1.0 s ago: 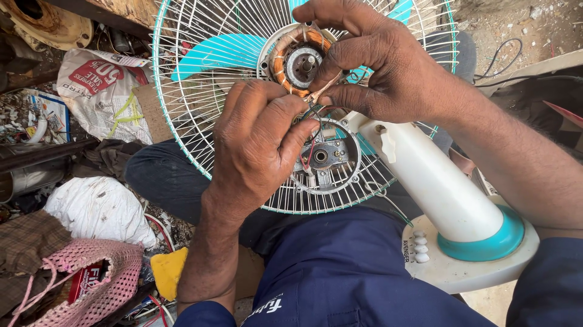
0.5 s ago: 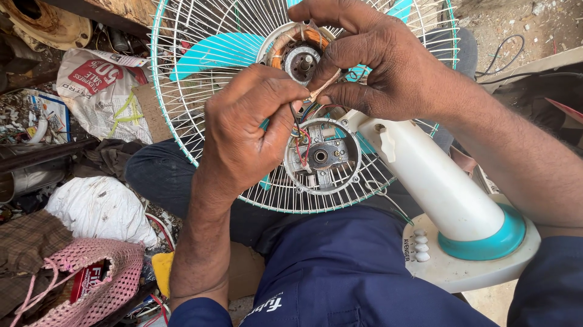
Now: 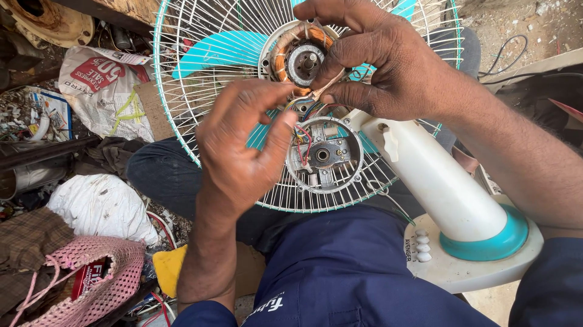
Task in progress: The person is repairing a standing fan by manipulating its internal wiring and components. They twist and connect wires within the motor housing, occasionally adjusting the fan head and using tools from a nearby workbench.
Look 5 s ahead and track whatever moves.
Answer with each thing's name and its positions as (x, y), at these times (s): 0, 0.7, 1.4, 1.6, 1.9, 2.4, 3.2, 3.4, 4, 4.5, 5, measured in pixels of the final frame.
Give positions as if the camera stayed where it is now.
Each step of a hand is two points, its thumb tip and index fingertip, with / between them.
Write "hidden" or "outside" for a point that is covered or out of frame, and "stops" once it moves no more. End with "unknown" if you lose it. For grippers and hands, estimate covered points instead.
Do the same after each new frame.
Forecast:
bundle of thin colored wires: (302, 105) (307, 119) (313, 134) (313, 134) (312, 111) (315, 112) (309, 102) (308, 102) (301, 99) (298, 96) (296, 94)
left hand: (292, 114)/(286, 91) (310, 112)/(326, 72) (317, 100)/(331, 63) (321, 101)/(327, 75) (311, 87)/(315, 82) (315, 93)/(317, 53) (304, 86)/(282, 68) (304, 82)/(280, 52) (299, 97)/(286, 44) (300, 98)/(276, 44) (299, 93)/(277, 42)
right hand: (324, 106)/(318, 87) (325, 100)/(321, 80) (323, 100)/(320, 78) (320, 99)/(320, 80) (320, 99)/(315, 80) (323, 102)/(316, 83) (323, 102)/(315, 78) (321, 100)/(318, 78) (323, 101)/(314, 82) (321, 107)/(329, 46) (314, 105)/(317, 17)

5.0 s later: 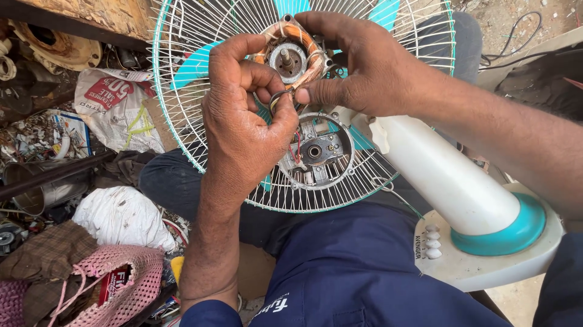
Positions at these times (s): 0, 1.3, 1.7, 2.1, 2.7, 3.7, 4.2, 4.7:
bundle of thin colored wires: (282, 94) (288, 89) (276, 87) (276, 89) hidden (280, 82) (291, 111) (290, 107)
left hand: (287, 93)/(256, 45) (284, 88)/(278, 46) (270, 83)/(257, 49) (276, 88)/(254, 37) (299, 86)/(295, 49) (283, 79)/(265, 60) (301, 88)/(293, 54) (288, 82)/(271, 79)
right hand: (304, 104)/(299, 16) (296, 104)/(294, 21) (295, 104)/(293, 25) (295, 102)/(294, 19) (296, 100)/(292, 23) (299, 99)/(293, 26) (302, 98)/(291, 25) (302, 99)/(289, 20)

